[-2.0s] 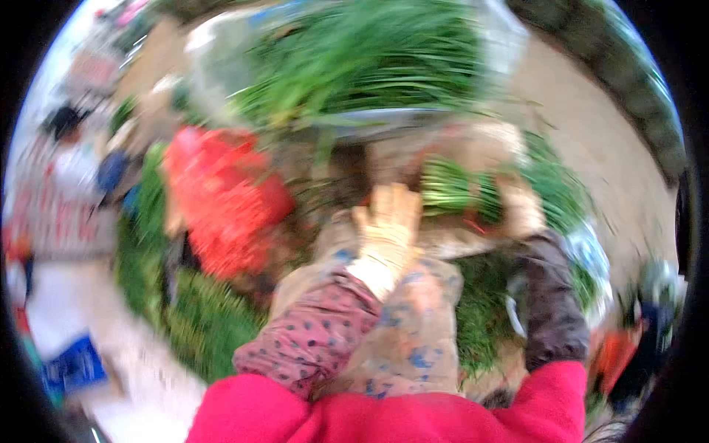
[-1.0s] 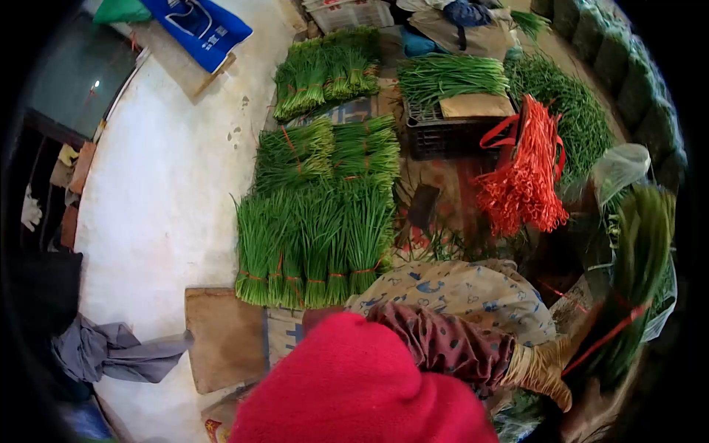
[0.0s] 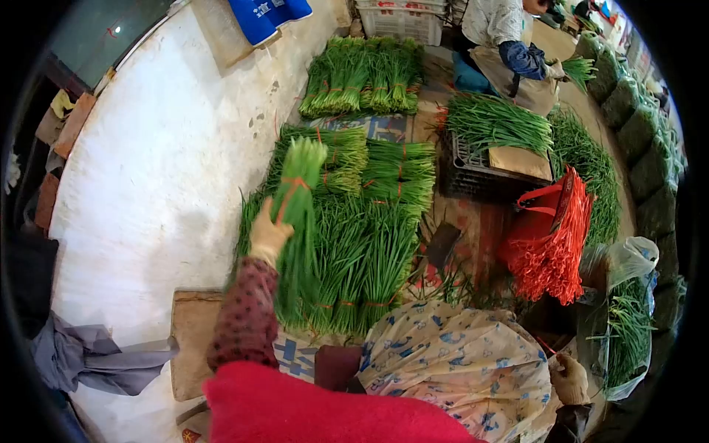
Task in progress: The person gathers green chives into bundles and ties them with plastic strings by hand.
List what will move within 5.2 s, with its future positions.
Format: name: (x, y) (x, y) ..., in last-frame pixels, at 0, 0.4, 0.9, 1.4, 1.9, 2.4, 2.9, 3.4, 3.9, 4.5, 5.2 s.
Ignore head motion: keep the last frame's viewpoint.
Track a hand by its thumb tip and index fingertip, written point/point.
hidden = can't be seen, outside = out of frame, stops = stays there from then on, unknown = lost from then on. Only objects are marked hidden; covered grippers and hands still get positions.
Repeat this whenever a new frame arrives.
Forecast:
chive bundle tied with red string: (297, 221) (288, 193) (334, 180) (334, 180) hidden hidden hidden hidden hidden hidden hidden
red plastic string: hidden hidden hidden hidden (496, 206) (530, 297) (543, 377) (535, 385) (538, 359) stops
handful of loose green chives: hidden hidden hidden hidden hidden hidden hidden hidden (625, 327) (632, 324) (642, 309)
left hand: (289, 226)/(265, 201) (317, 203)/(291, 182) (513, 240)/(519, 228) (507, 233)/(509, 225) (516, 218)/(510, 216) (571, 373)/(571, 371) (605, 343)/(633, 318) (609, 309)/(632, 292) (618, 293)/(626, 289) (615, 303)/(636, 286) (627, 249)/(623, 238)
right hand: (556, 373)/(561, 355) (537, 381)/(541, 368) (538, 390)/(544, 376) (537, 391)/(543, 380) (542, 395)/(548, 383) (566, 382)/(589, 363) (550, 412)/(549, 410) (544, 410)/(544, 411) (544, 410)/(543, 411) (616, 352)/(629, 340) (632, 281)/(636, 270)

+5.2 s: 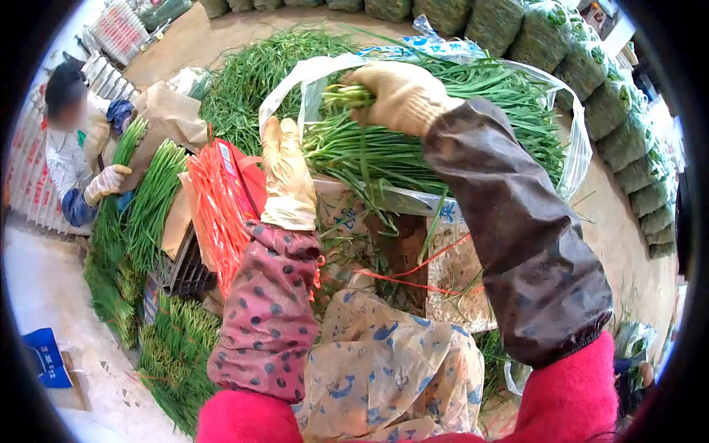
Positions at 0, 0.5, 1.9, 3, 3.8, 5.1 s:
handful of loose green chives: (443, 94) (420, 125) (454, 71) (561, 42) (637, 355) (606, 292)
left hand: (285, 120)/(278, 112) (281, 134)/(280, 125) (344, 134)/(331, 119) (399, 141)/(401, 119) outside/(560, 417) (587, 343)/(583, 311)
right hand: (360, 115)/(350, 91) (331, 157)/(321, 129) (430, 23)/(427, 15) unknown

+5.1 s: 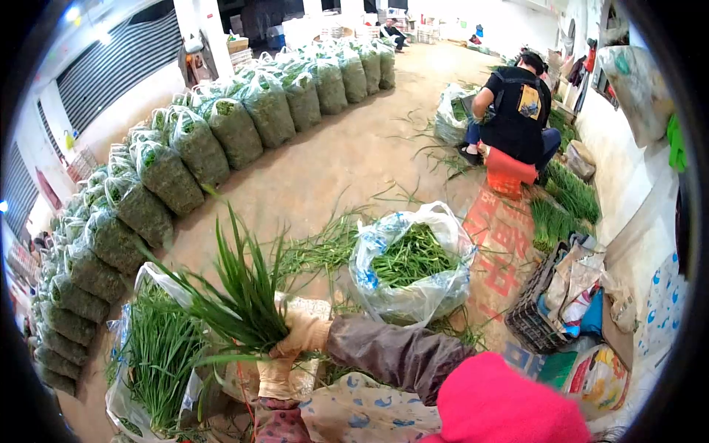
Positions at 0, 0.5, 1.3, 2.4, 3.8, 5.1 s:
handful of loose green chives: (246, 305) (236, 322) (327, 422) (351, 430) (361, 437) (358, 434)
left hand: (284, 333)/(278, 313) (272, 336)/(279, 322) (315, 403)/(336, 386) outside outside/(344, 436) outside/(335, 432)
right hand: (275, 357)/(258, 322) (252, 335)/(250, 324) outside (381, 313)/(372, 314) (382, 387)/(376, 381) (398, 439)/(397, 439)

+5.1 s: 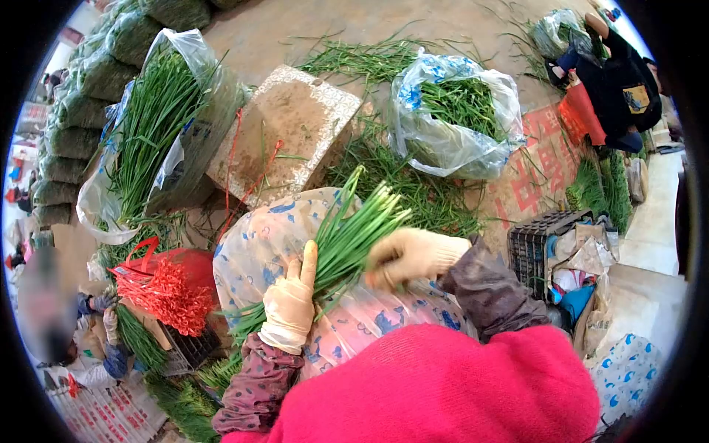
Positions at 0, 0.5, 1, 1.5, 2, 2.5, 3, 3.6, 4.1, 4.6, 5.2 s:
handful of loose green chives: (332, 255) (337, 248) (316, 241) (325, 254) (317, 259) (284, 259) (299, 264) (308, 259) (269, 252) (286, 251) (298, 257)
left hand: (298, 289)/(308, 242) (322, 309)/(325, 272) (307, 301)/(314, 269) (315, 308)/(302, 258) (294, 314)/(313, 296) (269, 320)/(292, 304) (283, 329)/(306, 307) (293, 322)/(309, 297) (261, 322)/(290, 286) (281, 320)/(303, 287) (280, 322)/(316, 295)
right hand: (378, 280)/(375, 281) (383, 195)/(381, 168) (389, 163)/(385, 149) (353, 197)/(350, 181) (386, 127)/(382, 121) (505, 103)/(499, 93) (347, 212)/(341, 191) (363, 169)/(360, 162) (389, 190)/(386, 188) (312, 227)/(308, 224) (420, 147)/(405, 153)

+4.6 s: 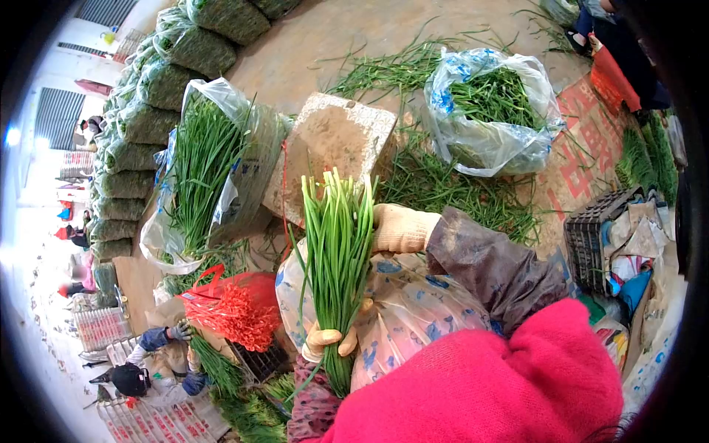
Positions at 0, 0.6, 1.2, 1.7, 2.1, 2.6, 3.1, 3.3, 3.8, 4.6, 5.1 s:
handful of loose green chives: (338, 271) (349, 276) (350, 279) (364, 283) (346, 285) (350, 281) (336, 280) (331, 272) (342, 269) (366, 282) (349, 267)
left hand: (334, 334)/(356, 303) (334, 335)/(368, 309) (338, 336)/(365, 307) (340, 338)/(367, 310) (332, 338)/(361, 309) (338, 336)/(367, 309) (325, 341)/(354, 312) (322, 339)/(352, 305) (330, 335)/(362, 308) (346, 339)/(364, 319) (338, 329)/(359, 312)
right hand: (358, 247)/(356, 245) (452, 156)/(439, 165) (366, 256)/(366, 257) (429, 188)/(433, 188) (440, 199)/(441, 181) (375, 216)/(369, 208) (452, 210)/(449, 176) (397, 233)/(385, 220) (368, 204)/(380, 209) (419, 229)/(425, 241) (442, 225)/(419, 195)

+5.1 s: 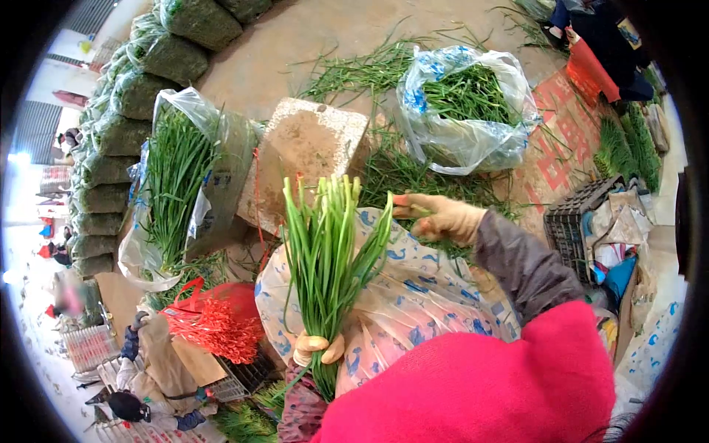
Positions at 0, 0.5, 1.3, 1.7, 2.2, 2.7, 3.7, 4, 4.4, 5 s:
handful of loose green chives: (326, 277) (309, 278) (338, 271) (347, 269) (358, 273) (453, 176) (381, 219) (370, 225) (364, 232) (326, 204)
left hand: (320, 340)/(340, 321) (312, 342)/(335, 318) (343, 331)/(357, 310) (348, 327)/(360, 311) (347, 322)/(367, 305) (382, 257)/(374, 214) (398, 219)/(377, 181) (396, 218)/(374, 184) (410, 232)/(401, 187) (332, 191)/(329, 180)
right hand: (418, 230)/(394, 200) (398, 188)/(359, 188) (372, 209)/(328, 169) (381, 190)/(343, 175) (384, 192)/(372, 171) (522, 60)/(513, 33) (323, 152)/(300, 107) (337, 178)/(326, 167) (329, 196)/(302, 152) (355, 251)/(330, 175)

